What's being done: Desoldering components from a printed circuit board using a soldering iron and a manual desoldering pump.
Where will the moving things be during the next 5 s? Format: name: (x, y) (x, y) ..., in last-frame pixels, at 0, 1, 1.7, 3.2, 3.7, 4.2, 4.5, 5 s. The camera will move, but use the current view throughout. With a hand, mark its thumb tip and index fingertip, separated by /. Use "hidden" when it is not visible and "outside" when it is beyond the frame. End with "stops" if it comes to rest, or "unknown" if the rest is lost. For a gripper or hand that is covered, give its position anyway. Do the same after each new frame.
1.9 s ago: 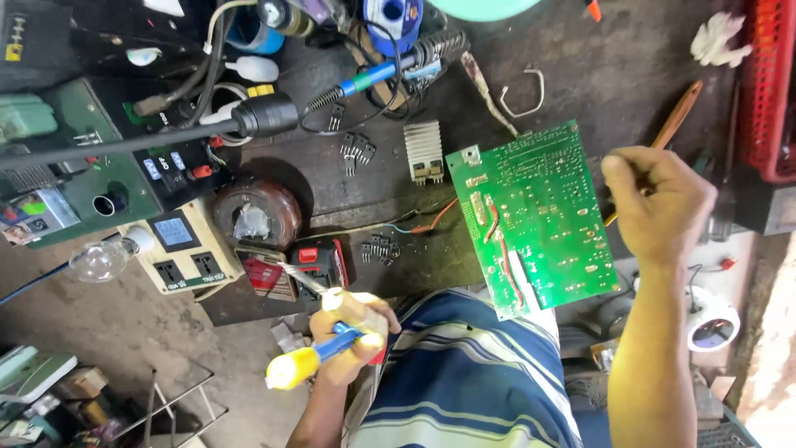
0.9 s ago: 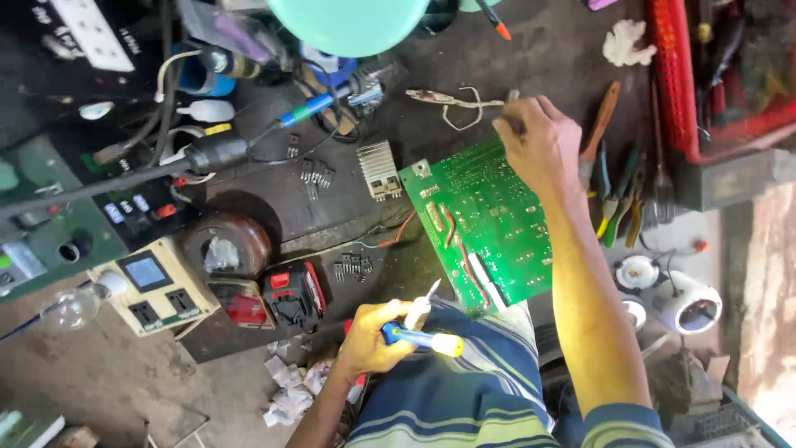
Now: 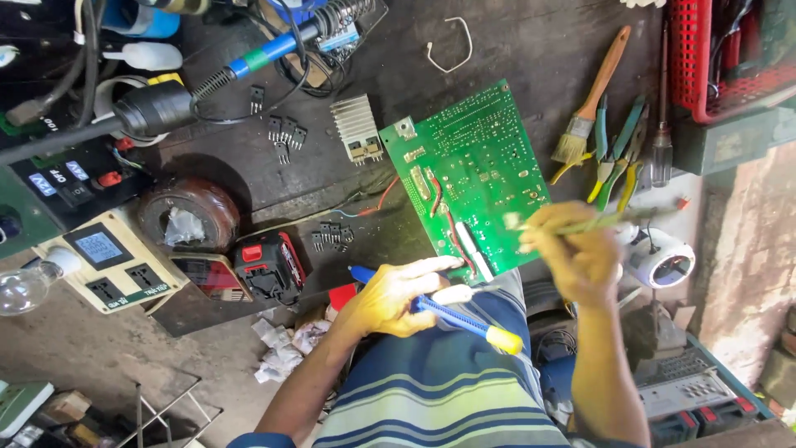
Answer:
worn toothbrush-like cleaning brush: (585, 224) (520, 236) (540, 237) (597, 251) (573, 271) (608, 289) (541, 225) (651, 158)
left hand: (444, 316)/(449, 298) (438, 318)/(442, 301) (437, 317)/(438, 302) (431, 314)/(430, 302) (434, 315)/(436, 299) stops
right hand: (532, 229)/(536, 238) (511, 226)/(511, 229) (521, 214)/(511, 212) (556, 212)/(553, 220) (529, 232)/(530, 237) (565, 265)/(568, 269) (526, 224)/(531, 218) (607, 183)/(634, 157)

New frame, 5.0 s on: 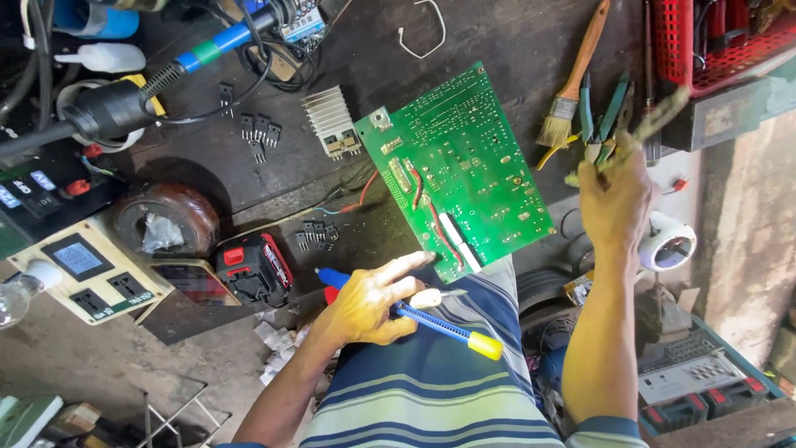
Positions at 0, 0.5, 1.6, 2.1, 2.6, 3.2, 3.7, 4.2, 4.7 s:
blue and yellow desoldering pump: (405, 311) (486, 287) (474, 232) (371, 257) (330, 349) (359, 312) (347, 316) (347, 315) (381, 294)
yellow-handled soldering iron: (427, 299) (505, 253) (631, 301) (633, 308) (607, 314) (605, 326) (585, 318) (577, 324) (537, 286)
worn toothbrush-like cleaning brush: (632, 137) (604, 103) stops
left hand: (415, 314)/(424, 296) (505, 320)/(487, 301) (492, 268)/(501, 221) (387, 293)/(387, 262) (364, 341)/(341, 357) (380, 299)/(369, 293) (366, 300)/(360, 301) (371, 336)/(359, 333) (388, 316)/(406, 269)
right hand: (590, 165)/(615, 137) (490, 291)/(506, 281) (640, 351)/(642, 323) (660, 371)/(647, 333) (622, 365)/(651, 358) (635, 378)/(628, 345) (619, 360)/(598, 323) (588, 326)/(592, 328) (551, 305)/(545, 284)

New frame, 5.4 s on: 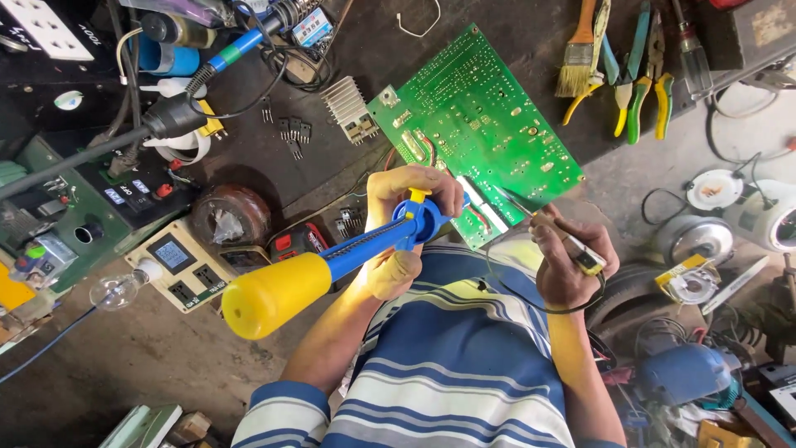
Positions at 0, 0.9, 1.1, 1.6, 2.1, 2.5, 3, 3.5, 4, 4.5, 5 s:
blue and yellow desoldering pump: (404, 227) (400, 219) (398, 222) (393, 232) (401, 231) (406, 225) (439, 219) (444, 211) (440, 206) (424, 217) (425, 218)
left hand: (403, 262)/(429, 181) (408, 249)/(429, 175) (406, 251)/(425, 179) (391, 270)/(416, 189) (404, 268)/(425, 187) (416, 257)/(430, 181) (449, 243)/(474, 164) (458, 242)/(480, 170) (456, 234)/(471, 168) (426, 246)/(452, 182) (429, 241)/(457, 182)
right hand: (533, 229)/(559, 223) (537, 223)/(554, 222) (537, 223)/(556, 219) (540, 219)/(558, 219) (537, 219)/(556, 218) (535, 221)/(554, 218) (533, 216)/(553, 212) stops

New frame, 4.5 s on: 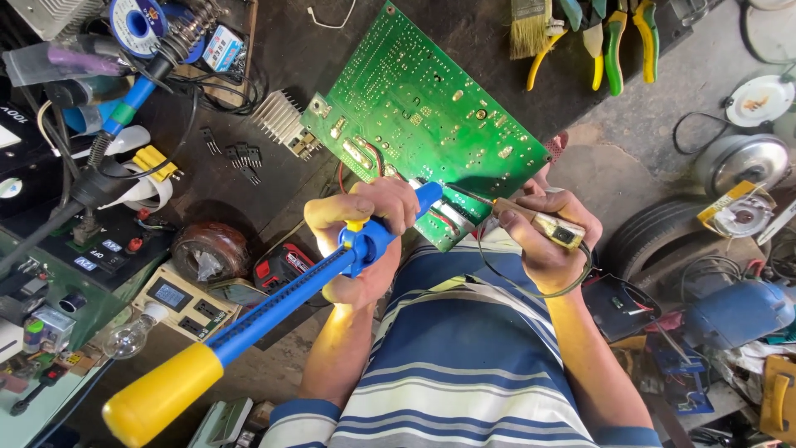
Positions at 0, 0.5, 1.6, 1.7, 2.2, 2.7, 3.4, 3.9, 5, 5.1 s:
blue and yellow desoldering pump: (353, 251) (359, 248) (247, 281) (203, 310) (319, 240) (362, 10) (296, 30) stops
yellow-handled soldering iron: (525, 218) (525, 217) (558, 210) (578, 216) (581, 230) (580, 228) (521, 229) (513, 228) (510, 231) (525, 225)
left hand: (332, 305)/(361, 218) (341, 293)/(371, 214) (217, 332)/(261, 244) (171, 358)/(220, 269) (336, 239)/(329, 220) (372, 37)/outside (327, 134)/(328, 123) (424, 238)/(431, 242) stops
right hand: (500, 209)/(520, 205) (496, 208)/(516, 203) (533, 198)/(537, 202) (563, 217)/(572, 213) (561, 225)/(577, 230) (583, 232)/(589, 226) (496, 227)/(519, 219) (489, 216)/(506, 224) (501, 215)/(515, 229) (505, 215)/(521, 228)

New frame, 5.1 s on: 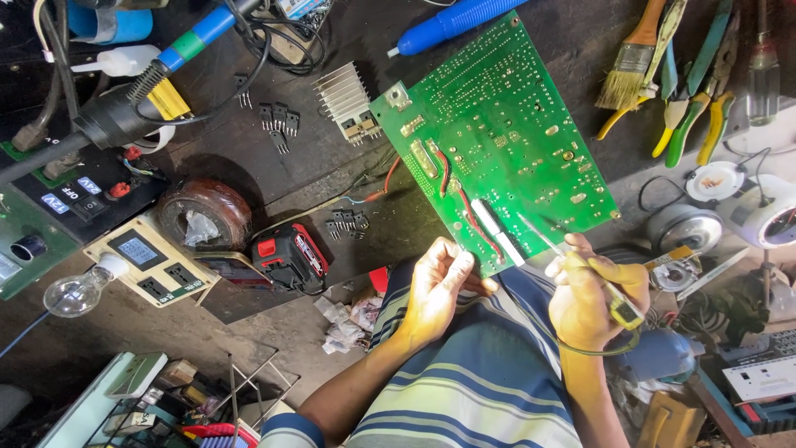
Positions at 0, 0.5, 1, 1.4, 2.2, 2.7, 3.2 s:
yellow-handled soldering iron: (585, 274) (573, 276) (575, 277) (563, 277) (551, 280) (542, 281) (639, 287)
left hand: (470, 255)/(471, 262) (470, 254)/(471, 263) (470, 256)/(471, 263) (470, 255)/(471, 262) (470, 255)/(471, 262) (467, 255)/(469, 261) (474, 93)/(462, 96)
right hand: (566, 259)/(578, 275) (554, 258)/(559, 273) (555, 261)/(569, 272) (553, 265)/(565, 270) (533, 275)/(548, 272) (526, 276)/(534, 271) (632, 283)/(645, 288)

